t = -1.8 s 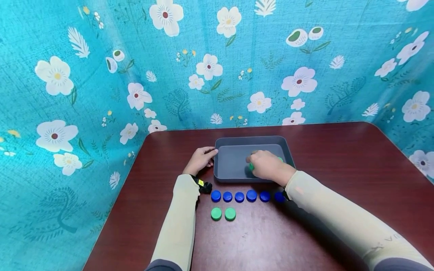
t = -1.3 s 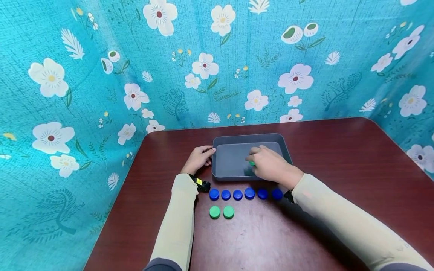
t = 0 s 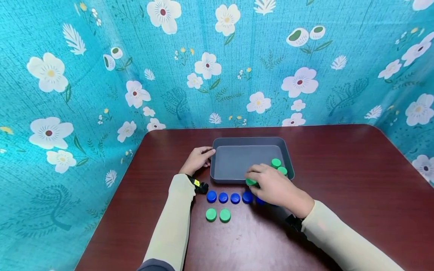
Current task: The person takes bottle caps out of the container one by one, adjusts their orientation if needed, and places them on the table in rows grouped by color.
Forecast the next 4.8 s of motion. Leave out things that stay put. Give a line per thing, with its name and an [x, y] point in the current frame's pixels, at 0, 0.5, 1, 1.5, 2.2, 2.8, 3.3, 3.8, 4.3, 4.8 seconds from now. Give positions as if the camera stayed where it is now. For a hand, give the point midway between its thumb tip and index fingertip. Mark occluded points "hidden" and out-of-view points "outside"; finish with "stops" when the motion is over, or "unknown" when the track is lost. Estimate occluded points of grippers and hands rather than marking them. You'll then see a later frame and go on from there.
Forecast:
green bottle cap: [251, 182] [244, 193] [238, 201] [235, 209] [235, 212] [237, 215] stops
right hand: [250, 183] [243, 194] [237, 203] [235, 211] [236, 215] [237, 218] stops

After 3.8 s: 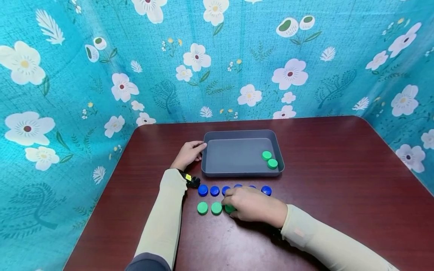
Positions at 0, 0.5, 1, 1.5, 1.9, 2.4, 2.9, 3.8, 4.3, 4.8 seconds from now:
right hand: [230, 212] [231, 212] [231, 213] [231, 212] [232, 207] [246, 189] [257, 169] [266, 155] stops

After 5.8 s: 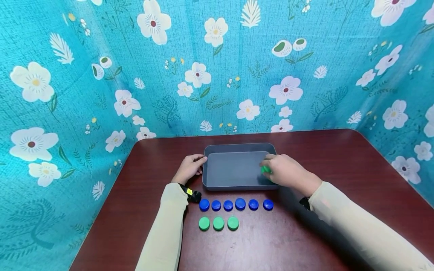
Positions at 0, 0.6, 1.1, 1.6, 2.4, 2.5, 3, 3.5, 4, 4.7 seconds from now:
green bottle cap: [266, 169] [269, 174] [268, 181] [263, 187] [254, 202] [254, 205] [251, 210] [246, 215] [246, 220] [246, 222]
right hand: [266, 171] [268, 176] [267, 183] [263, 189] [254, 204] [253, 205] [251, 212] [246, 217] [246, 221] [246, 225]

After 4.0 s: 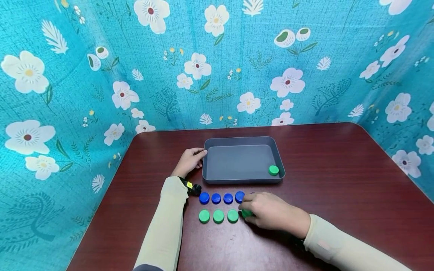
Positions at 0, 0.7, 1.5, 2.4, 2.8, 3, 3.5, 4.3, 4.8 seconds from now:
right hand: [246, 215] [246, 219] [248, 203] [263, 168] [271, 165] [272, 165] [270, 168] [270, 169] [266, 159]

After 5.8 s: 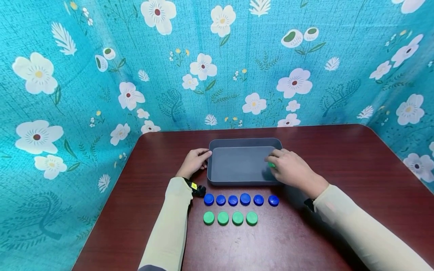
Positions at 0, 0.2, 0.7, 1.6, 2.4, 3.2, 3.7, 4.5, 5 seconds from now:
green bottle cap: [272, 165] [270, 167] [271, 162] [266, 179] [267, 187] [266, 198] [265, 204] [265, 213] [267, 216]
right hand: [271, 165] [269, 168] [266, 168] [265, 182] [267, 190] [265, 199] [264, 206] [264, 214] [265, 218]

